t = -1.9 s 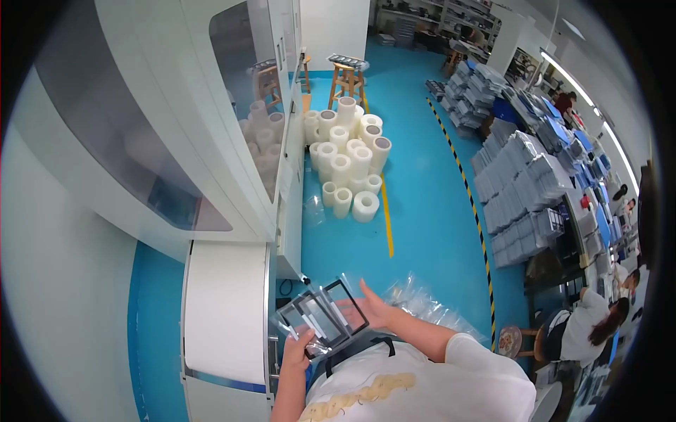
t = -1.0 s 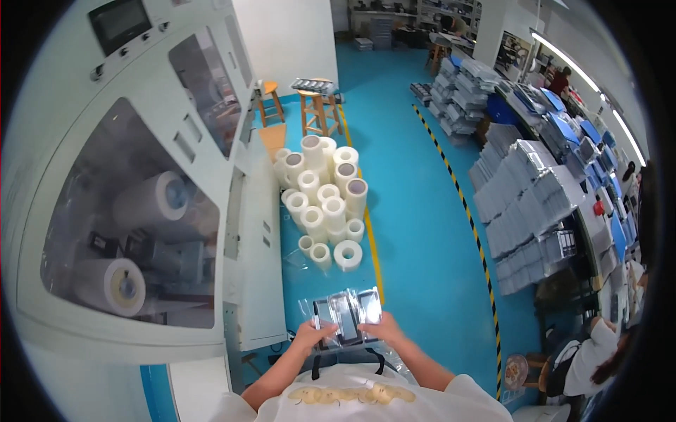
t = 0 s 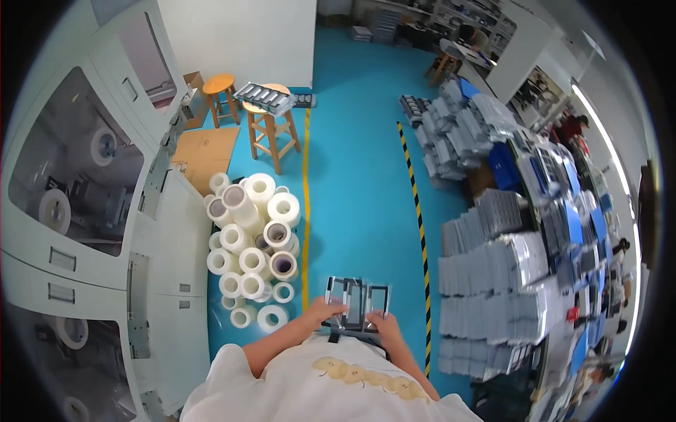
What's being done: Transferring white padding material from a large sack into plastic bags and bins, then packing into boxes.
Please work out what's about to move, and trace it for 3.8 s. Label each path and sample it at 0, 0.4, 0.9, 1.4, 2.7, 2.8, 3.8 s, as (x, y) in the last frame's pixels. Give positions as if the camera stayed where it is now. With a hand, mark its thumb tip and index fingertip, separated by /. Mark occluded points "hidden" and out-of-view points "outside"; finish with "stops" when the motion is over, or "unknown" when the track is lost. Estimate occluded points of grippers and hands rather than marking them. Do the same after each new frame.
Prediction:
short plastic sheets with black frames: (356, 304) (338, 219) (291, 143) (277, 138) (258, 117) (259, 118) (269, 71)
left hand: (348, 312)/(344, 307) (336, 230)/(335, 233) (294, 152)/(293, 156) (278, 144)/(277, 150) (260, 125)/(260, 131) (259, 125)/(260, 131) (273, 78)/(272, 82)
right hand: (369, 318)/(370, 320) (361, 220)/(361, 222) (319, 142)/(321, 140) (275, 111)/(280, 102) (275, 112)/(284, 100) (275, 112)/(284, 100) (273, 67)/(274, 74)

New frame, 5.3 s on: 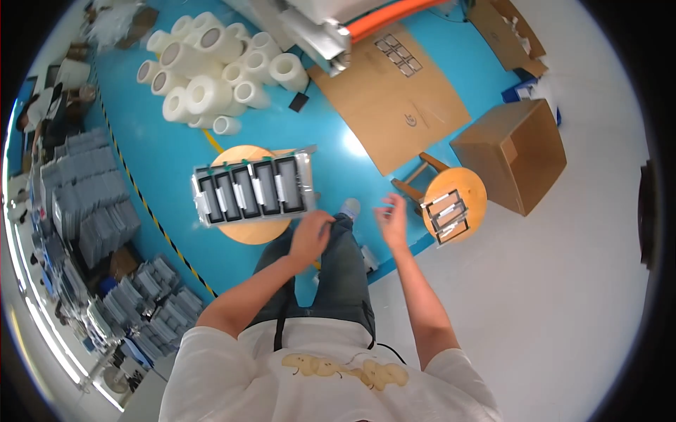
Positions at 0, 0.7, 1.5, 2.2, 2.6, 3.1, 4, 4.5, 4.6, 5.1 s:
long plastic sheets with five black frames: (251, 189) (248, 192) (258, 196) (265, 198) stops
left hand: (329, 226)/(331, 220) (280, 171)/(274, 160) (236, 149)/(257, 173) (236, 150)/(261, 170) (236, 149)/(260, 169) (236, 148)/(259, 169) (236, 148)/(261, 169) (240, 146)/(266, 169) (237, 146)/(263, 167) (236, 147)/(260, 168)
right hand: (378, 212)/(393, 198) (296, 184)/(297, 153) (298, 189)/(299, 154) (300, 176)/(300, 155) (295, 177)/(295, 157) (290, 175)/(299, 159) (297, 174)/(296, 158) (294, 181)/(296, 156) (302, 189)/(296, 159) (302, 188)/(293, 157)

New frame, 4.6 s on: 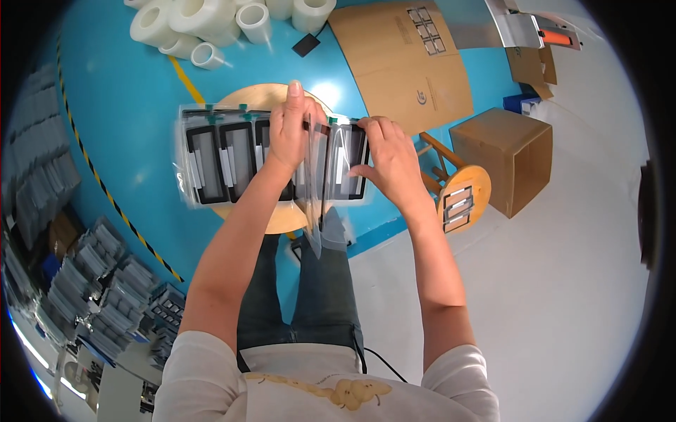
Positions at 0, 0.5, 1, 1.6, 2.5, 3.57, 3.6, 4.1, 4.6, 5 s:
short plastic sheets with black frames: (457, 208) (457, 208) (457, 208) (457, 208) (457, 208) (446, 203) (443, 202) (449, 188) (346, 126) (327, 101)
long plastic sheets with five black frames: (315, 181) (313, 182) (314, 183) (304, 183) (246, 199) (114, 312) (120, 316) (172, 337) (186, 366) (187, 374)
left hand: (288, 85)/(317, 128) (287, 85)/(311, 128) (288, 84)/(306, 125) (277, 84)/(299, 129) (213, 82)/(235, 143) (49, 322)/(58, 304) (54, 326)/(63, 309) (106, 357)/(115, 338) (138, 387)/(160, 381) (148, 390)/(167, 381)
right hand: (358, 169)/(366, 127) (357, 166)/(361, 123) (355, 161)/(360, 121) (352, 154)/(365, 154) (441, 225)/(439, 227) (439, 216)/(436, 219) (438, 215)/(435, 219) (452, 207)/(450, 210) (385, 218)/(391, 194) (305, 186)/(310, 182)

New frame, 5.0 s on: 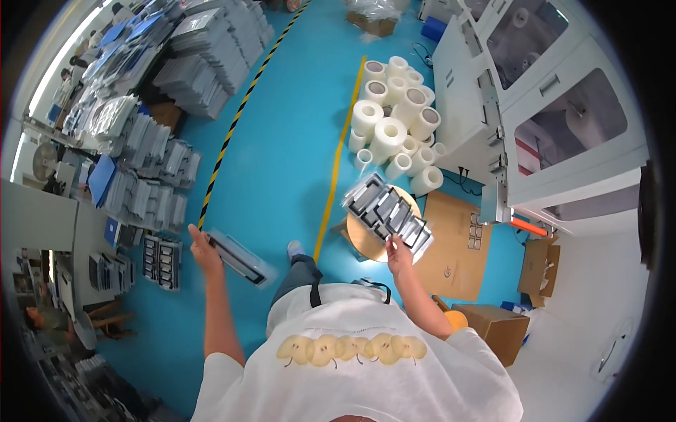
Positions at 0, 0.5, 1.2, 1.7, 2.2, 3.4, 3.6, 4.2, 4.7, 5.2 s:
long plastic sheets with five black frames: (238, 257) (242, 215) (228, 199) (226, 176) (266, 134) (287, 40) (291, 41) outside outside outside
left hand: (191, 229)/(206, 247) (190, 197)/(213, 208) (195, 171)/(215, 179) (209, 197)/(213, 198) (240, 168)/(246, 169) (266, 35)/(267, 41) (268, 42)/(269, 43) (289, 8)/(290, 10) outside outside
right hand: (395, 237)/(396, 238) (287, 249)/(286, 217) (242, 200)/(242, 192) (236, 148)/(240, 148) (283, 116)/(288, 119) (325, 49)/(322, 51) (320, 50)/(318, 52) outside/(321, 2) outside outside

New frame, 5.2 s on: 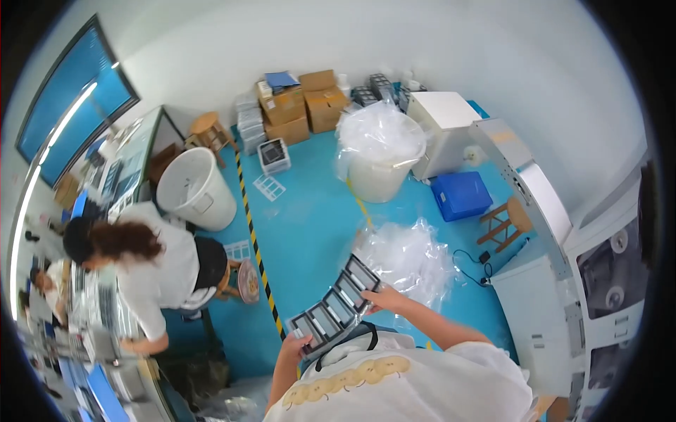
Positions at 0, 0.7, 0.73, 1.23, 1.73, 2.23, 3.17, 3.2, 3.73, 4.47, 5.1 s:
long plastic sheets with five black frames: (338, 307) (287, 193) (284, 189) (257, 144) (219, 122) (160, 139) (113, 170) stops
left hand: (311, 334)/(309, 326) (258, 211)/(258, 212) (257, 207)/(257, 207) (236, 163)/(235, 166) (205, 141)/(205, 145) (158, 151)/(156, 157) (179, 138)/(180, 139) (185, 135)/(186, 136) (215, 185)/(216, 188) (204, 146)/(205, 148) (257, 144)/(255, 148)
right hand: (365, 293)/(363, 295) (303, 175)/(305, 179) (301, 171)/(303, 175) (269, 126)/(270, 128) (225, 104)/(226, 106) (161, 121)/(163, 122) (163, 139)/(165, 140) (169, 138)/(171, 139) (239, 124)/(242, 126) (287, 132)/(291, 136) (324, 122)/(326, 126)

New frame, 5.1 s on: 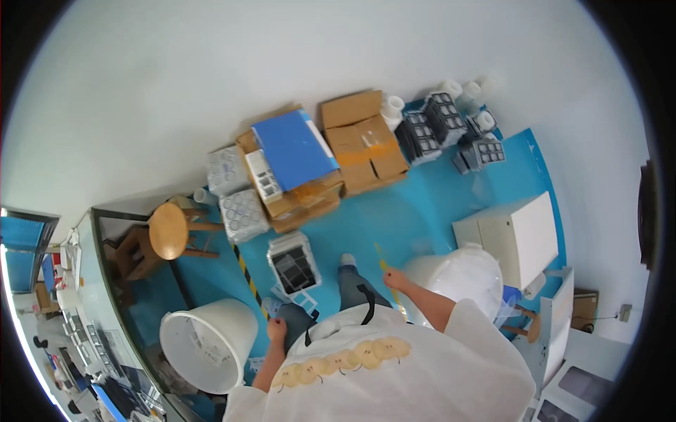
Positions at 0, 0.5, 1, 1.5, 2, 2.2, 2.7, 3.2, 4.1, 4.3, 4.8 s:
blue folder: (294, 150) (294, 150) (294, 150) (320, 133) (328, 130) (293, 151) (281, 153) (282, 154) (301, 151) (306, 145) (350, 175)
stack of gray sheets with rounded black frames: hidden hidden hidden (277, 153) (280, 162) (260, 147) hidden hidden hidden hidden (323, 136)
left hand: (283, 318)/(280, 320) (335, 264)/(332, 265) (299, 190)/(301, 200) (312, 185)/(307, 181) (270, 146)/(256, 150) (276, 152)/(270, 157) (267, 157)/(265, 163) (273, 156)/(270, 159) (295, 147)/(290, 145) (300, 141)/(294, 139) (337, 141)/(316, 121)
right hand: (383, 279)/(384, 283) (406, 288)/(405, 292) (302, 186)/(309, 172) (330, 141)/(330, 134) (346, 145)/(343, 148) (319, 157)/(321, 158) (298, 159)/(299, 163) (298, 157)/(298, 162) (307, 160)/(307, 161) (312, 159)/(312, 159) (347, 168)/(347, 160)

